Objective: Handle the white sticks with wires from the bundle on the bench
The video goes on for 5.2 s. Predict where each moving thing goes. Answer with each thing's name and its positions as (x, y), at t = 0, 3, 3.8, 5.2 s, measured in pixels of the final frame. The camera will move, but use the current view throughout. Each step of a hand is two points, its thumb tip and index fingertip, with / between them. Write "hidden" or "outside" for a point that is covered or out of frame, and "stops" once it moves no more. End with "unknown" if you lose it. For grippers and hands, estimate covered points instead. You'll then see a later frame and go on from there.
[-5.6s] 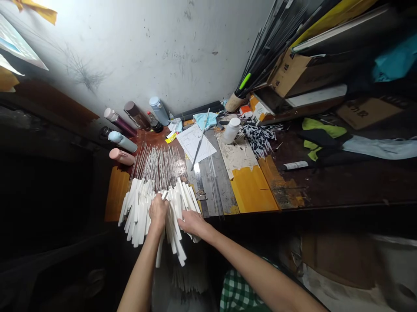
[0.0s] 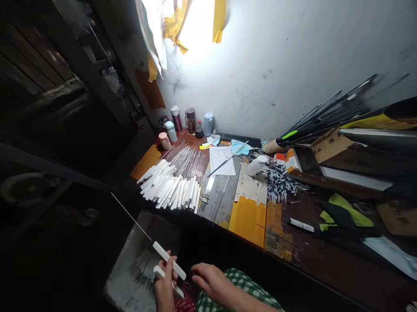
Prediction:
steel ruler: (225, 161) (234, 149) (228, 175) (224, 179)
short white stick: (168, 281) (214, 177) (210, 191) (209, 192)
left hand: (171, 257)/(171, 256) (229, 173)/(220, 176) (226, 188)/(221, 198) (226, 190)/(218, 199)
right hand: (195, 279)/(190, 278) (228, 162)/(233, 167) (230, 175)/(228, 185) (223, 185)/(224, 187)

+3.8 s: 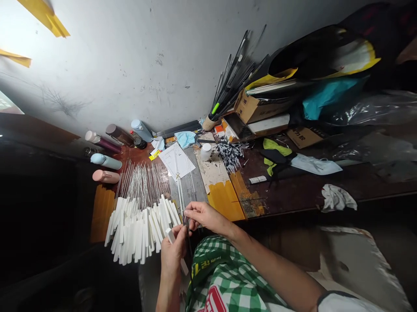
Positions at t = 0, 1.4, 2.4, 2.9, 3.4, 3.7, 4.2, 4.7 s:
right hand: (181, 212)/(186, 217) (183, 218)/(185, 219) (179, 218)/(186, 221) (180, 218)/(188, 221) (182, 219)/(188, 220) (185, 222)/(188, 220) stops

